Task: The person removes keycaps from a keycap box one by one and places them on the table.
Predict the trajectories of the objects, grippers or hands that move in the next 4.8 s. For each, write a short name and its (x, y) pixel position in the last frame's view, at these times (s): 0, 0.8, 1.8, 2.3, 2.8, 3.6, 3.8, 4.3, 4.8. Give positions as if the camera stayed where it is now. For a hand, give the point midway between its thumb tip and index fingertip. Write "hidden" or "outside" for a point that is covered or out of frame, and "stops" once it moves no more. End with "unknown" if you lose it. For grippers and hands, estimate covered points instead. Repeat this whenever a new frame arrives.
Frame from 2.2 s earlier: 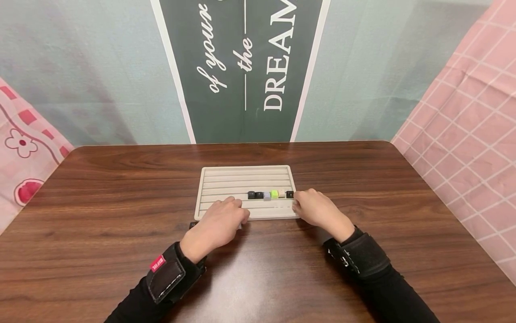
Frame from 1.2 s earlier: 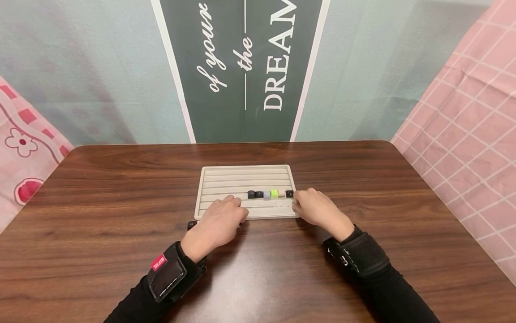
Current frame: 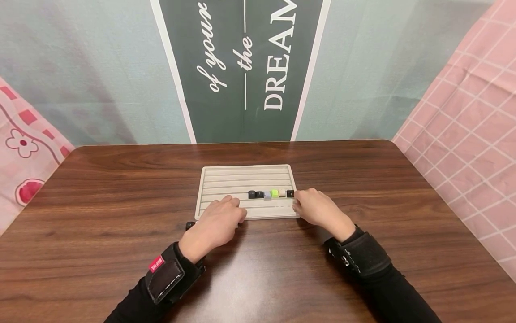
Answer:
left hand: (239, 226) (225, 212) (198, 207) stops
right hand: (305, 207) (304, 206) (304, 206) (304, 207) (305, 207) (305, 201) (299, 196) (288, 193) (276, 192)

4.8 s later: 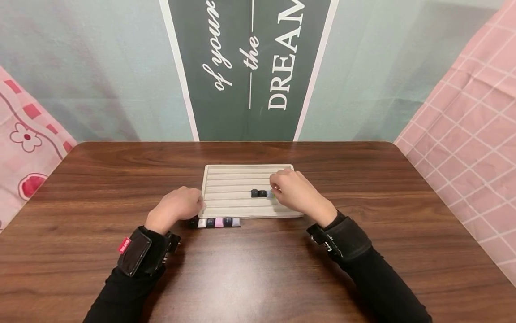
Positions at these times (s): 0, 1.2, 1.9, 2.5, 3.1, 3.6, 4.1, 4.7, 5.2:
black keycap: (255, 193) (255, 193) (253, 194) (254, 193) (254, 193) (254, 192) (253, 190) (255, 196) (256, 208)
right hand: (280, 191) (262, 196) (261, 196) (260, 196) (260, 196) (259, 195) (259, 193) (261, 200) (263, 212)

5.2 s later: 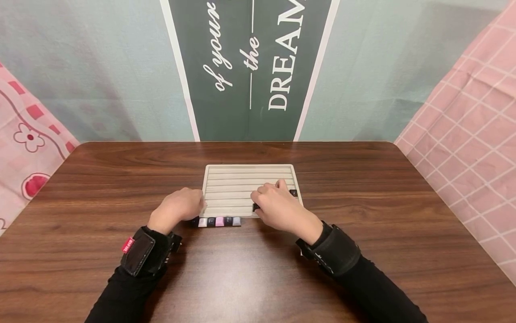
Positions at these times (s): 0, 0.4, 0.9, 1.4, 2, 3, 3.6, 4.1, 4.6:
black keycap: (256, 207) (254, 215) (252, 226) (249, 225) (248, 223) stops
right hand: (262, 212) (261, 220) (261, 231) (257, 230) (258, 224) (251, 225) (252, 225) (253, 217) (259, 208)

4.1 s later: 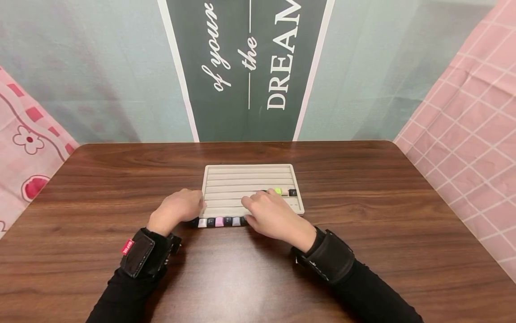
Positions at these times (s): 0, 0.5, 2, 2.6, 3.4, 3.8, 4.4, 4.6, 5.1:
right hand: (252, 216) (258, 207) (269, 194) (271, 195) (269, 197) (269, 198) (271, 195) (271, 194) (267, 197)

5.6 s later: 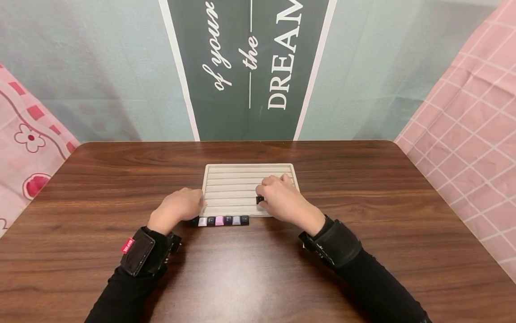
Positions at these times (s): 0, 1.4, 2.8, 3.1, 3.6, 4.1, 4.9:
black keycap: (260, 200) (253, 222) stops
right hand: (266, 205) (260, 228) (261, 225) (260, 225) (260, 224) (259, 224) (272, 208)

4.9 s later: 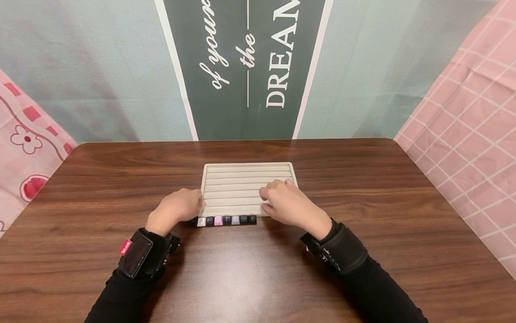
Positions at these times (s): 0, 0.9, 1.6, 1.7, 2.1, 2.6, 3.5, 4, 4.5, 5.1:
right hand: (271, 207) (278, 190) (275, 193) (274, 193) (274, 194) (276, 194) (274, 194) (274, 193) (280, 195) (278, 206)

